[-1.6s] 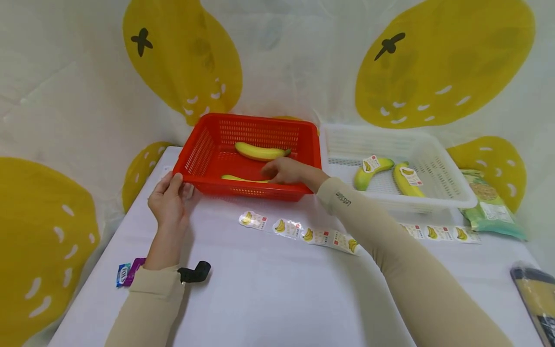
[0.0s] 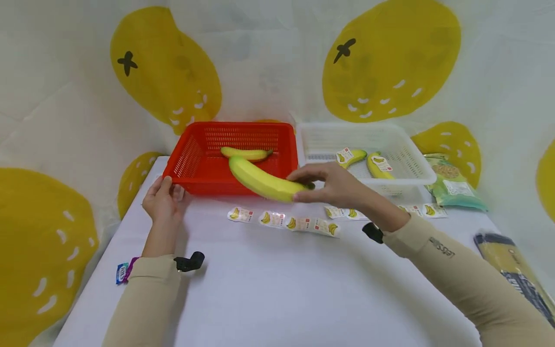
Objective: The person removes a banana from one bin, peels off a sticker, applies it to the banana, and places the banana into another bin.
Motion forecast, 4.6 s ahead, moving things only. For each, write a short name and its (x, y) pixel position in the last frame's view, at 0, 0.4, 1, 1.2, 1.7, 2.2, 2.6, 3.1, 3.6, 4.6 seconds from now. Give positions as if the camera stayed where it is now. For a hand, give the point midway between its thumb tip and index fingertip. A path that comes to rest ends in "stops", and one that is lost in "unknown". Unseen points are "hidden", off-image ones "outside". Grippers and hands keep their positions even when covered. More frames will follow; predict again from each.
yellow banana with green tips: (267, 185) (303, 259) (299, 277) stops
white backing strip of banana stickers: (261, 218) (261, 218) (261, 218) (261, 218) (261, 218) (261, 218) (260, 217) (264, 218) (260, 227) (257, 240)
white banana sticker: (240, 214) (240, 214) (240, 214) (240, 214) (240, 214) (240, 214) (240, 213) (243, 214) (253, 219) (254, 231)
left hand: (167, 172) (168, 173) (167, 182) (186, 188) (229, 204) (230, 208) (229, 208) (231, 210) (244, 209) (255, 204)
right hand: (295, 191) (325, 263) (321, 281) (321, 282) (320, 283) (320, 284) (320, 283) (320, 258) (269, 215) (259, 228)

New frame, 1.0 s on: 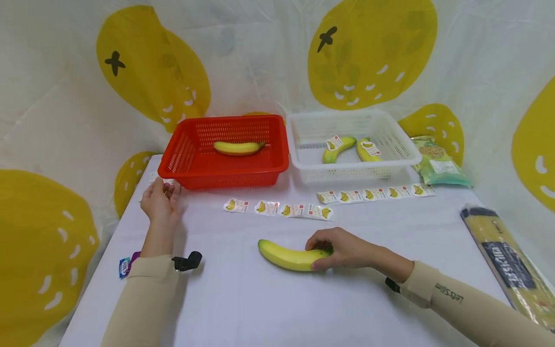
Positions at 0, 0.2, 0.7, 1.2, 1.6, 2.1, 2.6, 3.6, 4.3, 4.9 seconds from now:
white backing strip of banana stickers: (256, 206) (256, 206) (256, 206) (256, 208) (255, 206) (257, 205) (252, 210) (249, 222) (252, 223) (260, 219)
white banana sticker: (236, 205) (236, 205) (236, 205) (236, 205) (236, 204) (238, 204) (247, 206) (249, 218) (252, 218) (271, 205)
left hand: (162, 178) (181, 183) (225, 197) (225, 200) (224, 201) (226, 201) (238, 199) (249, 194) (247, 203) (234, 198)
right hand: (316, 262) (315, 263) (315, 264) (315, 265) (315, 264) (313, 241) (262, 202) (254, 215) (257, 215) (283, 200)

